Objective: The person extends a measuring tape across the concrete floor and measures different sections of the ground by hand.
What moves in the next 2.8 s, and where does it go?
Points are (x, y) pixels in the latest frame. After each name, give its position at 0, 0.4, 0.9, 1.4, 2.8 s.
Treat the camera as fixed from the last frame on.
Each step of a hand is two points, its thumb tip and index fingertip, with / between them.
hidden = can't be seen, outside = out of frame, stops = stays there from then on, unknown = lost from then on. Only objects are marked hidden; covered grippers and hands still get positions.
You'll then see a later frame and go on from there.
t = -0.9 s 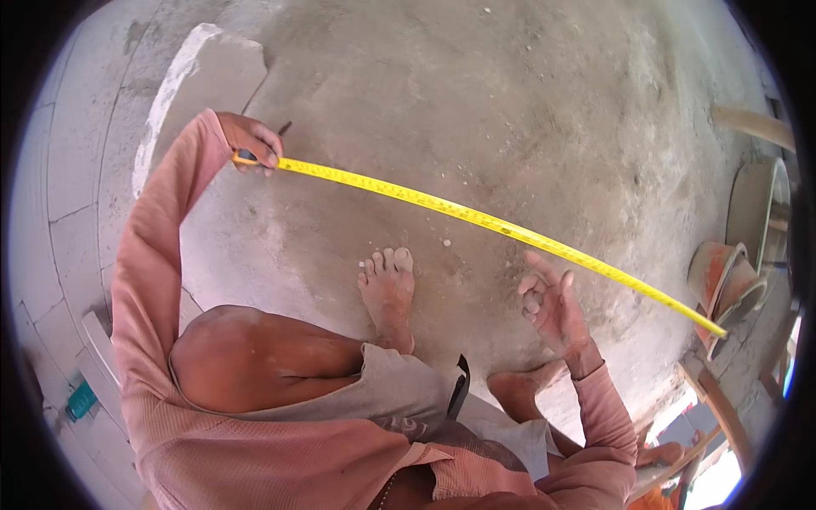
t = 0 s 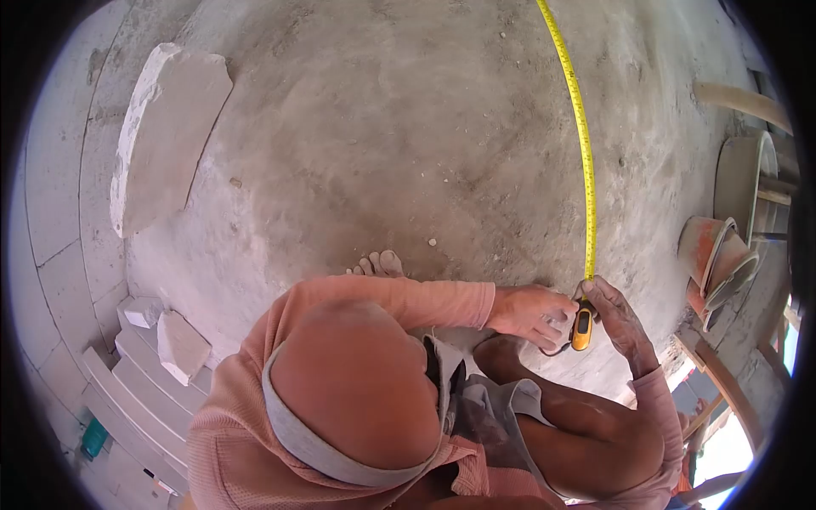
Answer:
yellow tape measure: (583, 326) (602, 323) (601, 233) (591, 230) (623, 242)
left hand: (574, 300)/(574, 314) (506, 71)/(510, 79) (381, 41)/(382, 46) (373, 42)/(371, 45) (344, 34)/(354, 38)
right hand: (586, 289)/(577, 305) (596, 300)/(589, 311) (577, 210)/(580, 226) (571, 203)/(577, 220) (590, 225)/(593, 249)

